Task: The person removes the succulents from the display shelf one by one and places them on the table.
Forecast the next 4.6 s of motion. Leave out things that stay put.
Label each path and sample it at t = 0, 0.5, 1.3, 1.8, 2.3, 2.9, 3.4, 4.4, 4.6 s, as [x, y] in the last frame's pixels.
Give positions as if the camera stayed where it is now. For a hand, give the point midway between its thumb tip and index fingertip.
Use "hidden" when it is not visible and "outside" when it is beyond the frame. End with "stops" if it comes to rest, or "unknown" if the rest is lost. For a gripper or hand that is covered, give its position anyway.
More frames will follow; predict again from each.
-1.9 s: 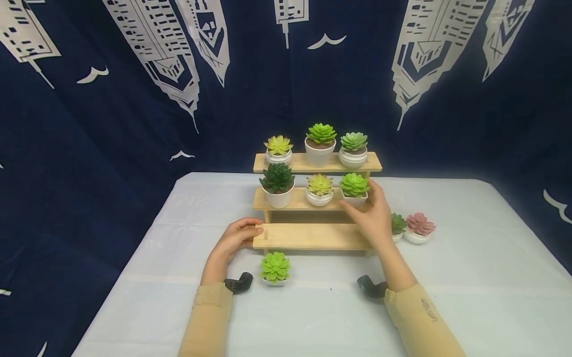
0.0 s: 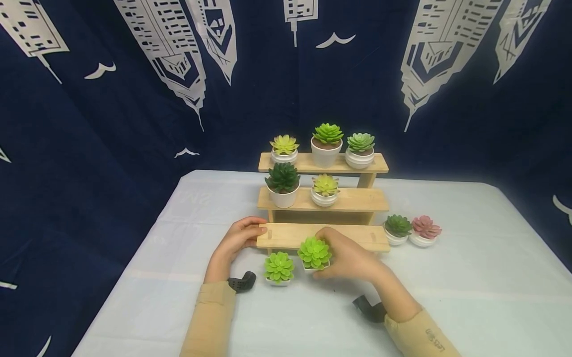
bright green succulent in square white pot: [315, 255] [311, 268] stops
yellow-green succulent in round white pot: [325, 190] [325, 190] [325, 190] [325, 190] [325, 190] [325, 190] [327, 191] [340, 228] [342, 240]
right hand: [321, 259] [317, 273] [316, 276] [329, 256] [344, 208] [336, 191] [336, 192] [350, 229] [351, 240]

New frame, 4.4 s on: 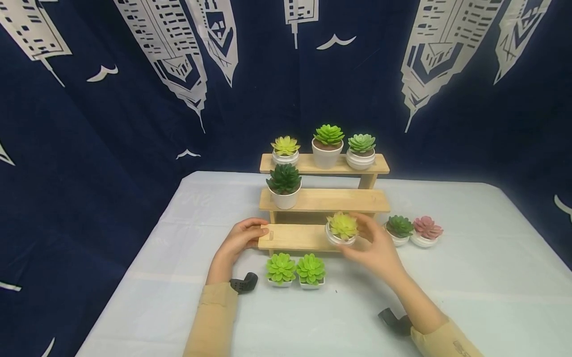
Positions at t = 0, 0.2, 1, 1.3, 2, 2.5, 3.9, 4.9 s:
yellow-green succulent in round white pot: [341, 229] [344, 241] [348, 266] [348, 269] [344, 274] stops
right hand: [351, 230] [352, 241] [355, 265] [355, 269] [352, 274] [350, 263] [309, 190] [294, 185]

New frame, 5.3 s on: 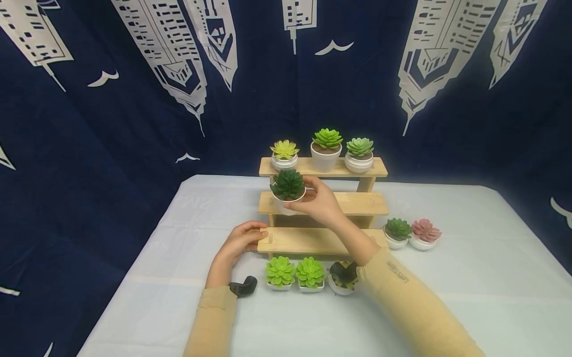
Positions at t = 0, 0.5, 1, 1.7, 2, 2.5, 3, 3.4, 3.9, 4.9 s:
dark green succulent in tall white pot: [289, 191] [306, 195] [336, 204] [369, 239] [379, 250] [382, 264] [384, 272] stops
right hand: [298, 192] [316, 195] [347, 205] [379, 240] [392, 252] [392, 267] [394, 274] [392, 277] [396, 275] [399, 189]

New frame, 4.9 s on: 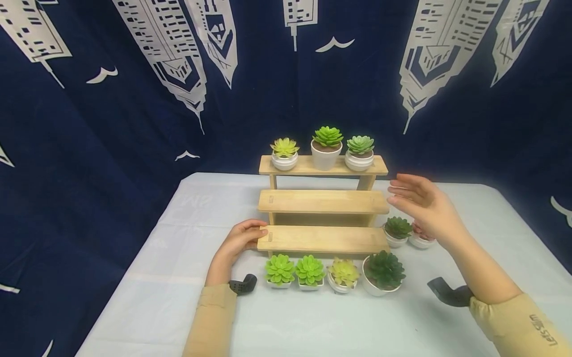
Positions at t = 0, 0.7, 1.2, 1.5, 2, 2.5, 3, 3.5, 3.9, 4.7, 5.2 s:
pale green succulent in round white pot: [359, 153] [359, 153] [360, 153] [360, 153] [369, 155] [391, 164] [408, 193] [418, 225] [419, 240] [416, 257] [413, 258]
right hand: [399, 188] [380, 152] [369, 154] [369, 155] [378, 157] [400, 167] [416, 194] [425, 227] [427, 242] [422, 260] [419, 259]

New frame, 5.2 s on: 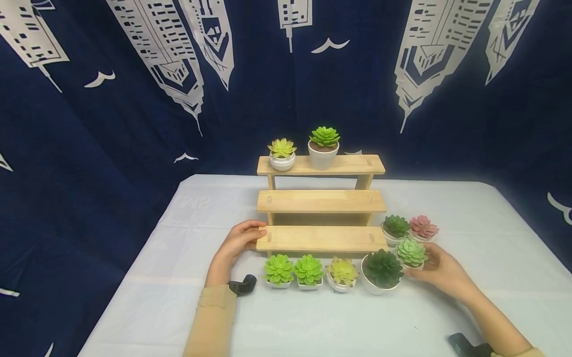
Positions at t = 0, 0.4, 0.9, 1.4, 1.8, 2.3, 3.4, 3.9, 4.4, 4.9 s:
bright green succulent in tall white pot: [324, 148] [324, 148] [324, 148] [324, 148] [324, 148] [324, 148] [328, 148] [355, 149] [395, 158] [427, 191]
right hand: [417, 257] [421, 239] [415, 199] [388, 167] [363, 149] [343, 147] [337, 147] [365, 147] [407, 158] [440, 190]

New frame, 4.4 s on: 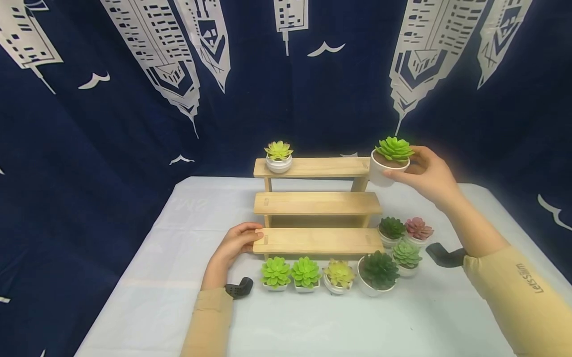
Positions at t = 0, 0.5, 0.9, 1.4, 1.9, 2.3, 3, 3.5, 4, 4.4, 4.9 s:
bright green succulent in tall white pot: [391, 161] [422, 193] [443, 222] [450, 242] [446, 255] stops
right hand: [402, 160] [434, 192] [454, 222] [462, 243] [457, 255] [454, 258] [457, 238] [443, 197] [395, 169] [354, 159] [312, 153]

